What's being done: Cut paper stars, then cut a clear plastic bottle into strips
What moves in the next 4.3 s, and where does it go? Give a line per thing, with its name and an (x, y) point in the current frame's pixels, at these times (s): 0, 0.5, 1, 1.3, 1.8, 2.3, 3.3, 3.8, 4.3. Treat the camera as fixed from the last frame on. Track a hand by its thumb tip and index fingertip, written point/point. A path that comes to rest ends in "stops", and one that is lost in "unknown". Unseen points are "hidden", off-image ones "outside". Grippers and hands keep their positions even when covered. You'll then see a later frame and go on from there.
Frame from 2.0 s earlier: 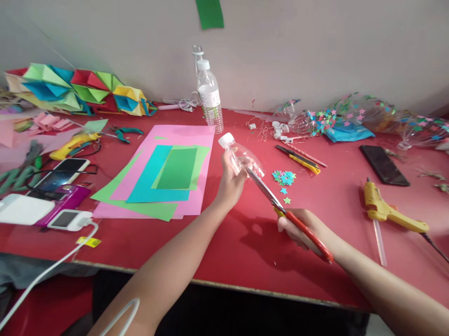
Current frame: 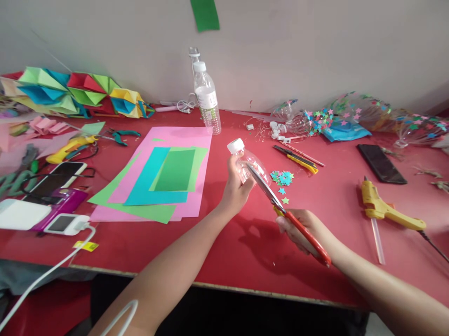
clear plastic bottle top with white cap: (247, 163) (250, 166) (254, 170) (254, 170) (254, 170) (243, 161) (233, 158) (232, 158) (235, 159)
left hand: (258, 173)/(244, 156) (260, 177)/(247, 157) (262, 179)/(251, 159) (265, 181)/(253, 161) (265, 181)/(253, 163) (254, 168)/(240, 155) (236, 163)/(232, 153) (239, 157)/(231, 154) (243, 158)/(235, 156)
right hand: (271, 219)/(287, 233) (272, 218)/(285, 233) (276, 216)/(286, 232) (274, 217)/(287, 233) (272, 218)/(289, 233) (272, 219)/(282, 233) (277, 224)/(300, 229) (276, 225)/(298, 230) (274, 227)/(290, 234)

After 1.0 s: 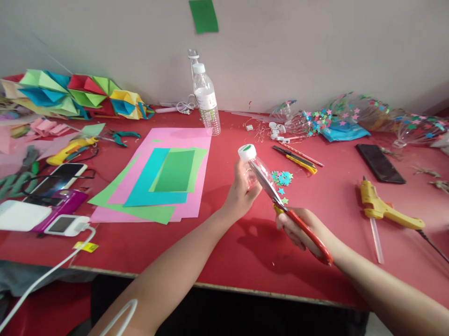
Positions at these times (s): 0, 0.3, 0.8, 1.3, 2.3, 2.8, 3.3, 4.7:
clear plastic bottle top with white cap: (253, 170) (253, 170) (253, 170) (242, 161) (232, 158) stops
left hand: (261, 180)/(250, 160) (264, 181)/(252, 162) (264, 181)/(252, 164) (253, 169)/(239, 155) (235, 164)/(231, 154) (238, 158)/(230, 155) (242, 159)/(234, 156) (241, 160)/(231, 153)
right hand: (274, 216)/(285, 232) (273, 217)/(286, 233) (271, 218)/(288, 233) (271, 219)/(281, 233) (276, 224)/(299, 229) (275, 225)/(297, 230) (273, 227)/(289, 234) (270, 223)/(289, 233)

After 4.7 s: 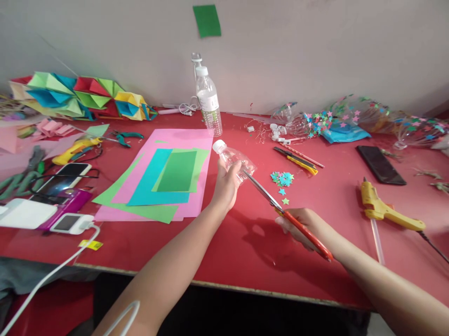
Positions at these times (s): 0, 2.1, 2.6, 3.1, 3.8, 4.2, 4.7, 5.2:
clear plastic bottle top with white cap: (234, 160) (239, 160) (244, 163) (244, 163) (248, 165) (249, 165) (249, 165) (254, 169)
left hand: (243, 160)/(233, 154) (244, 162)/(234, 152) (251, 167)/(242, 155) (250, 168)/(241, 155) (255, 171)/(245, 156) (258, 172)/(247, 157) (257, 171)/(247, 158) (261, 178)/(251, 160)
right hand: (271, 223)/(290, 233) (273, 221)/(287, 236) (272, 218)/(284, 233) (269, 220)/(287, 234) (269, 218)/(284, 234) (274, 213)/(282, 231) (271, 214)/(285, 232) (275, 211)/(282, 229)

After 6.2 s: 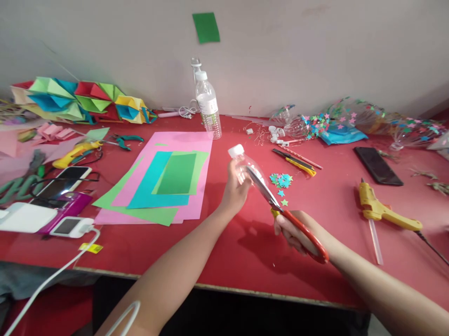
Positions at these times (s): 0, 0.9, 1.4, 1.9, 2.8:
clear plastic bottle top with white cap: (246, 168) (230, 162) (228, 160) (233, 162) (236, 164)
left hand: (253, 171)/(243, 160) (231, 164)/(227, 157) (224, 160)/(228, 156) (235, 164)/(233, 158) (242, 162)/(235, 159)
right hand: (271, 218)/(280, 235) (269, 219)/(291, 225) (271, 221)/(294, 226) (274, 217)/(286, 230) (270, 227)/(288, 235)

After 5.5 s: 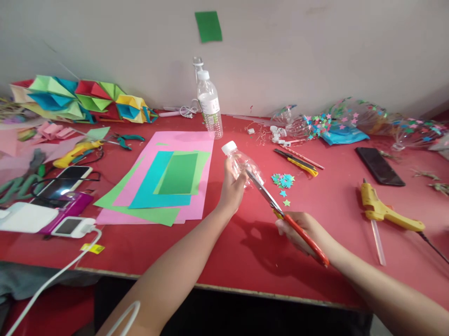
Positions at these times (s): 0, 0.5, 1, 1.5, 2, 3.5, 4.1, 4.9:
clear plastic bottle top with white cap: (243, 165) (246, 167) (246, 167) (250, 169) (253, 172) (243, 165) (241, 164) (230, 162)
left hand: (248, 165)/(238, 154) (255, 172)/(244, 158) (255, 173)/(244, 158) (260, 174)/(249, 160) (262, 179)/(252, 163) (252, 170)/(241, 156) (245, 163)/(239, 155) (235, 160)/(230, 159)
right hand: (270, 223)/(286, 235) (274, 217)/(283, 233) (272, 219)/(285, 233) (273, 218)/(287, 233) (275, 215)/(285, 230) (272, 221)/(283, 236) (269, 222)/(294, 227) (274, 225)/(296, 229)

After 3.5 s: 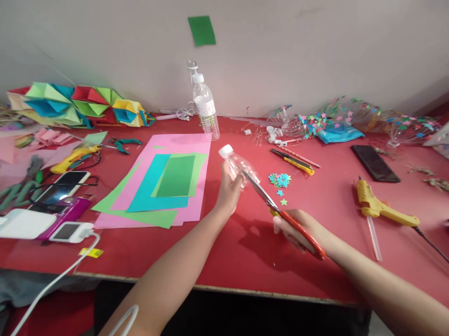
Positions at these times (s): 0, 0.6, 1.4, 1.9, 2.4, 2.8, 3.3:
clear plastic bottle top with white cap: (239, 166) (237, 165) (226, 163) stops
left hand: (248, 170)/(237, 157) (241, 164)/(235, 156) (231, 161)/(226, 160) (237, 161)/(231, 162) (237, 162)/(231, 162) (237, 162)/(231, 162) (236, 161)/(228, 159)
right hand: (268, 220)/(280, 235) (266, 221)/(290, 226) (271, 224)/(293, 228) (267, 225)/(281, 235) stops

